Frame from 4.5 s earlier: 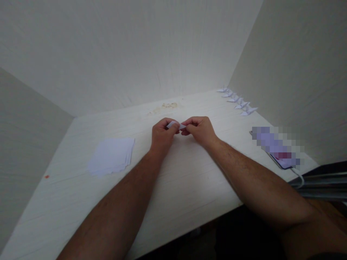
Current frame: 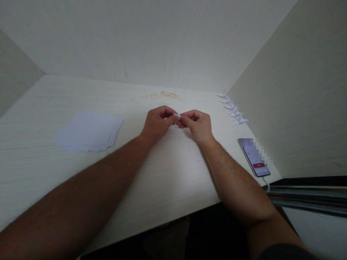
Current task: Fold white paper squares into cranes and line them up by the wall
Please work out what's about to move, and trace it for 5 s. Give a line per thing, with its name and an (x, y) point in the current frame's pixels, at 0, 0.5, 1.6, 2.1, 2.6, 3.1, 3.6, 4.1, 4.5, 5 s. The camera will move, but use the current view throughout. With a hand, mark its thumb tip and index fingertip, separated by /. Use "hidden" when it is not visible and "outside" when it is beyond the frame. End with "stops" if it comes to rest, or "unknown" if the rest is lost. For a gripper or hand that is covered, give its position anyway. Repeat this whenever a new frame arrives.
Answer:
partly folded white origami paper: (178, 116) (178, 116) (179, 118) (177, 119) (178, 124) (177, 118) stops
right hand: (179, 116)/(181, 117) (178, 116)/(180, 119) (178, 118)/(180, 121) (178, 119)/(180, 123) (176, 120)/(182, 124) (179, 119)/(181, 116) (183, 111)/(183, 116) (182, 112)/(184, 118) (183, 115)/(183, 114) (179, 119)/(184, 119)

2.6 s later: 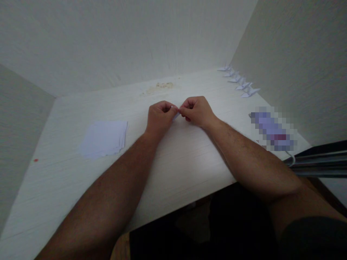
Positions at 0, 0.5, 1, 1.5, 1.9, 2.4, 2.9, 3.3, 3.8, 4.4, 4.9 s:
partly folded white origami paper: (178, 113) (175, 107) stops
left hand: (177, 109)/(175, 112) (175, 102)/(173, 107) (176, 102)/(175, 103) (177, 105)/(175, 104) (179, 105)/(175, 103) (178, 104)/(173, 102) (177, 105)/(172, 101) (177, 104)/(171, 100) (177, 104)/(172, 102) (180, 105)/(177, 100) (178, 104)/(177, 99)
right hand: (176, 110)/(182, 112) (178, 108)/(179, 103) (179, 98)/(181, 104) (179, 100)/(183, 105) (181, 102)/(180, 102) (178, 107)/(183, 106) (178, 110)/(177, 105) (176, 110)/(176, 103) (172, 110)/(176, 106) (174, 109)/(177, 106) (182, 104)/(180, 103)

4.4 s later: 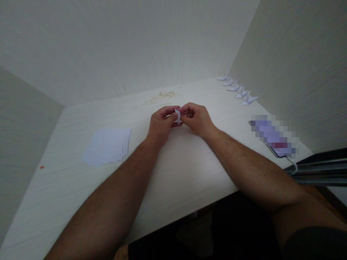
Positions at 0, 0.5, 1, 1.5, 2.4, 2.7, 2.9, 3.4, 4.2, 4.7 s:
right hand: (176, 117)/(178, 114) (183, 112)/(181, 111) (175, 121)/(179, 114) (181, 113)/(183, 113) (186, 112)/(184, 113) (183, 114)/(183, 114) (185, 115)/(184, 115) (188, 113)/(186, 112) (186, 111)/(179, 108) (189, 108)/(181, 106)

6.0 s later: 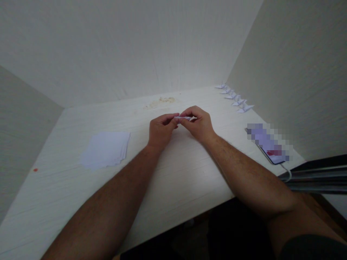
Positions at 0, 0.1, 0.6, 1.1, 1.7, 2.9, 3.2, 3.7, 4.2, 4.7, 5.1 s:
partly folded white origami paper: (183, 118) (183, 119) (181, 122) (171, 118) (175, 120) (177, 122) (176, 122) (173, 120) (174, 121) stops
left hand: (181, 117)/(180, 114) (181, 117)/(180, 115) (181, 118)/(181, 118) (172, 114)/(169, 116) (177, 121)/(175, 118) (179, 124)/(178, 126) (179, 124)/(178, 127) (175, 120)/(175, 119) (176, 118)/(175, 119) (174, 117)/(173, 121) (174, 116)/(173, 122)
right hand: (178, 119)/(181, 118) (178, 118)/(181, 118) (180, 117)/(182, 118) (179, 118)/(180, 116) (177, 119)/(178, 118) (182, 120)/(182, 123) (181, 120)/(181, 122) (175, 123)/(177, 126) (176, 123)/(180, 127) stops

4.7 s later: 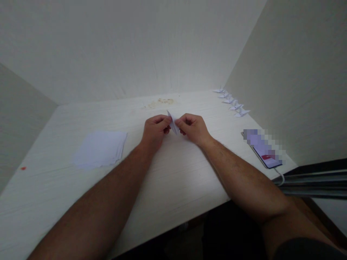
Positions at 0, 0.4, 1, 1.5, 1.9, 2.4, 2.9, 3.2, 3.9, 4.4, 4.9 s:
partly folded white origami paper: (173, 123) (173, 125) (176, 122) (175, 122) (176, 122) (178, 125) (179, 125) (177, 120) (174, 132) (173, 132) (176, 129)
left hand: (172, 119)/(171, 123) (172, 117)/(171, 123) (177, 121)/(174, 124) (178, 121)/(173, 125) (180, 122)/(174, 126) (180, 124)/(174, 128) (179, 124)/(175, 129) (178, 122)/(176, 125) (175, 122)/(175, 123) (175, 121)/(174, 125) (177, 122)/(177, 126)
right hand: (172, 119)/(179, 127) (172, 122)/(179, 128) (171, 121)/(182, 124) (174, 121)/(181, 124) (175, 122)/(182, 123) (176, 119)/(184, 121) (178, 118)/(184, 119) (177, 118)/(180, 118) (173, 124)/(181, 120) stops

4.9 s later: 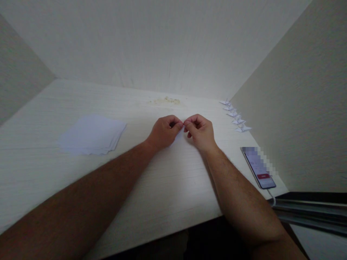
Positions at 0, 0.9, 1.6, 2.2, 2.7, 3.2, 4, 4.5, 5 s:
partly folded white origami paper: (180, 131) (177, 132) (176, 134) (175, 137) (184, 123) stops
left hand: (182, 124)/(181, 128) (180, 121)/(178, 125) (181, 122)/(180, 126) (180, 124)/(179, 127) (185, 122)/(181, 124) (185, 122)/(180, 126) (188, 129)/(182, 128) stops
right hand: (184, 121)/(186, 124) (181, 124)/(184, 125) (180, 124)/(184, 129) (179, 127)/(183, 131) (189, 116)/(191, 121) (186, 117)/(187, 122) (192, 116)/(196, 123) (194, 115)/(196, 124) (189, 118)/(196, 128)

